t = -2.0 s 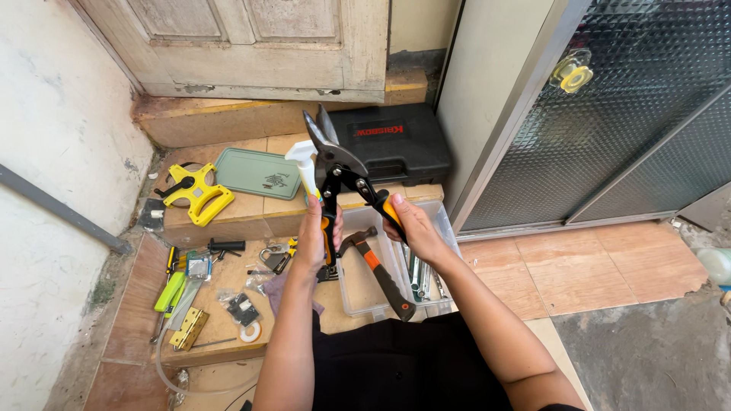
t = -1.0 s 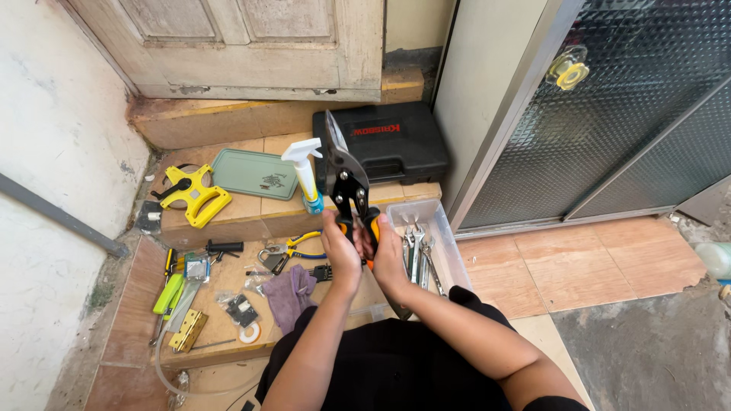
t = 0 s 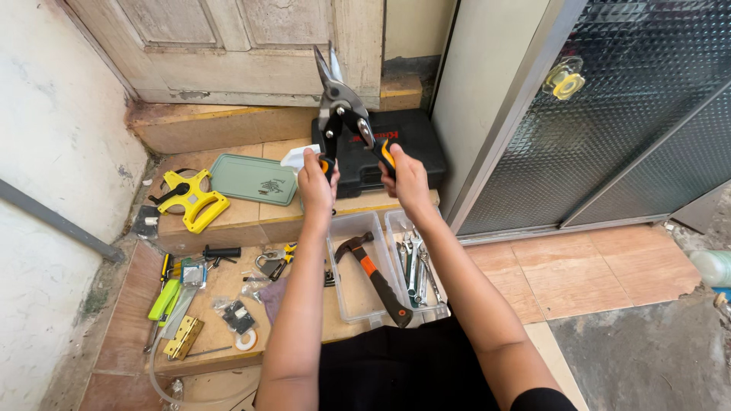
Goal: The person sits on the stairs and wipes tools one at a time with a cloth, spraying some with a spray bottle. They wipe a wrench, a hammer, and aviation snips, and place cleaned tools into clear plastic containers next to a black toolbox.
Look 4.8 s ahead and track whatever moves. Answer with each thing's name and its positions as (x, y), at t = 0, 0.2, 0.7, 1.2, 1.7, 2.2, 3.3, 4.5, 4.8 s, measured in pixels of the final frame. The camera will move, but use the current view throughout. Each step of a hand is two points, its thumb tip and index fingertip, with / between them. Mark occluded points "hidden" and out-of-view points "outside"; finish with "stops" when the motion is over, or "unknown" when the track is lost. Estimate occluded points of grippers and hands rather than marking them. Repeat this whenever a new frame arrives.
aviation snips with black and orange handles: (344, 119) (367, 146) (334, 160) (332, 178) (348, 189) (350, 190) (311, 189) (196, 235) (243, 211)
purple cloth: (273, 298) (273, 298) (273, 298) (273, 298) (273, 298) (273, 298) (273, 298) (261, 275) (231, 202)
left hand: (306, 152)/(335, 170) (332, 164)/(360, 176) (341, 224)/(359, 177) (354, 208)/(358, 194) (364, 223)/(375, 222) (369, 221)/(375, 224) (330, 211)/(331, 189) (224, 250)/(220, 228) (271, 233)/(254, 212)
right hand: (395, 149)/(383, 176) (385, 170)/(367, 191) (380, 172)/(378, 204) (368, 212)/(362, 202) (372, 206)/(373, 194) (363, 207)/(367, 196) (334, 239)/(326, 231) (297, 246)/(296, 246) (312, 173)/(310, 159)

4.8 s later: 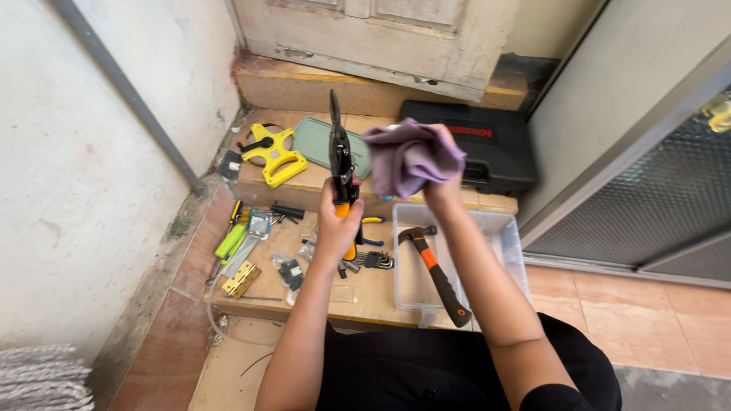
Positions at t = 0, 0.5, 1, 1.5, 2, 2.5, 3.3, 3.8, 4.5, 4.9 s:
aviation snips with black and orange handles: (342, 174) (414, 216) (397, 177) (435, 180) (459, 183) (453, 187) (464, 196) (452, 187) (457, 179) (459, 200)
purple cloth: (411, 156) (428, 168) (490, 132) (492, 177) (579, 157) (521, 180) (536, 180) (512, 195) (492, 209) (500, 221)
left hand: (362, 201)/(351, 177) (420, 229)/(388, 181) (416, 223)/(404, 210) (455, 227)/(439, 218) (468, 235)/(459, 225) (460, 228)/(444, 210) (464, 238)/(446, 220) (452, 230)/(438, 213) (439, 218)/(432, 182) (464, 244)/(459, 225)
right hand: (417, 152)/(418, 137) (434, 164)/(421, 160) (481, 142)/(488, 140) (481, 159)/(473, 134) (531, 181)/(553, 161) (477, 203)/(475, 191) (491, 188)/(498, 175) (470, 201)/(473, 189) (467, 202)/(464, 182) (467, 204)/(461, 207)

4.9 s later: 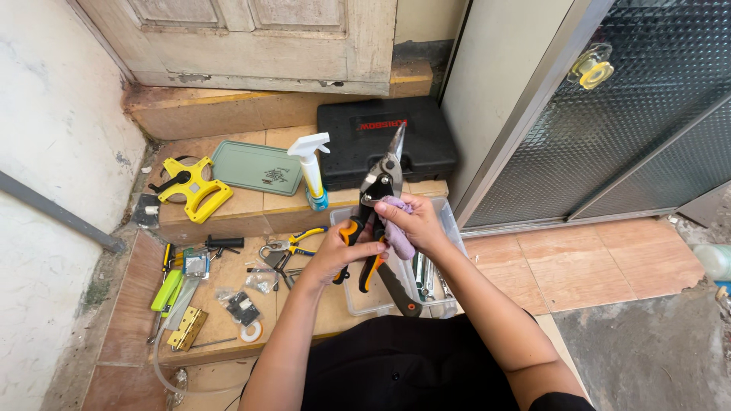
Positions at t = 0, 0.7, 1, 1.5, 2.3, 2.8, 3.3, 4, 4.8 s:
aviation snips with black and orange handles: (373, 203) (384, 205) (390, 216) (373, 211) (324, 191) (286, 181) (293, 181) (290, 175) (279, 193)
purple cloth: (396, 227) (411, 162) (428, 157) (402, 175) (350, 231) (355, 260) (342, 264) (353, 236) (342, 270)
left hand: (384, 249)/(379, 229) (392, 237)/(382, 220) (400, 247)/(390, 225) (361, 214)/(374, 225) (315, 200)/(331, 201) (295, 195)/(300, 190) (296, 197)/(304, 188) (289, 194)/(300, 178) (280, 194)/(308, 187)
right hand: (383, 206)/(379, 209) (399, 183)/(406, 175) (411, 175)/(418, 169) (384, 197)/(388, 190) (350, 265)/(349, 258) (351, 259)/(337, 246) (352, 249)/(338, 233) (356, 220)/(341, 204) (336, 263)/(337, 233)

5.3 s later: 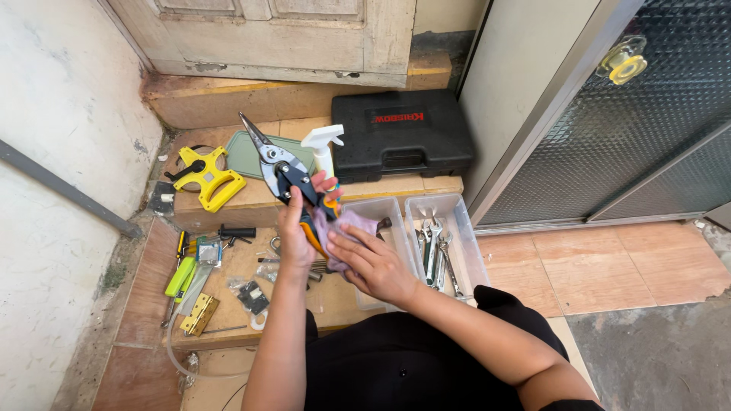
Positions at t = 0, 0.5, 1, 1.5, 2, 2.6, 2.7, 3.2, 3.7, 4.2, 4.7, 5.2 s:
aviation snips with black and orange handles: (295, 184) (343, 202) (372, 274) (406, 252) (392, 244) (288, 243) (308, 235) (386, 242) (370, 260) (426, 221) (436, 228) (399, 227)
purple cloth: (343, 234) (367, 188) (400, 172) (449, 179) (401, 183) (312, 289) stops
claw hammer with black and orange handle: (380, 228) (380, 228) (380, 228) (380, 228) (380, 228) (380, 228) (380, 228) (380, 228) (380, 228) (395, 257) (398, 254) (385, 255)
left hand: (293, 189)/(322, 175) (317, 206)/(350, 195) (363, 211)/(381, 245) (389, 224)/(412, 276) (384, 223)/(401, 265) (296, 240)/(306, 246) (315, 236)/(326, 242) (360, 249)/(345, 249) (353, 271)/(351, 272) (392, 256)/(392, 237) (407, 266)/(385, 246) (394, 257)/(393, 262)
right hand: (345, 267)/(332, 244) (362, 228)/(352, 203) (407, 192)/(420, 159) (459, 156)/(448, 159) (442, 154)/(425, 170) (308, 238)/(305, 239) (328, 225)/(317, 243) (388, 245)/(388, 245) (368, 266)/(370, 250) (431, 249)/(426, 222) (435, 269)/(426, 248) (403, 259)/(399, 245)

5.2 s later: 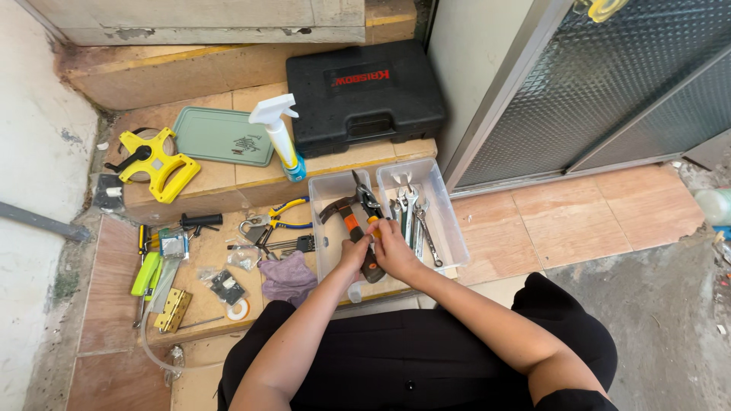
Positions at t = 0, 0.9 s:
aviation snips with black and orange handles: (370, 208) (348, 231)
claw hammer with black and orange handle: (358, 237) (373, 242)
left hand: (369, 237)/(370, 241) (337, 256)/(338, 262)
right hand: (377, 241)/(371, 227) (344, 259)/(339, 247)

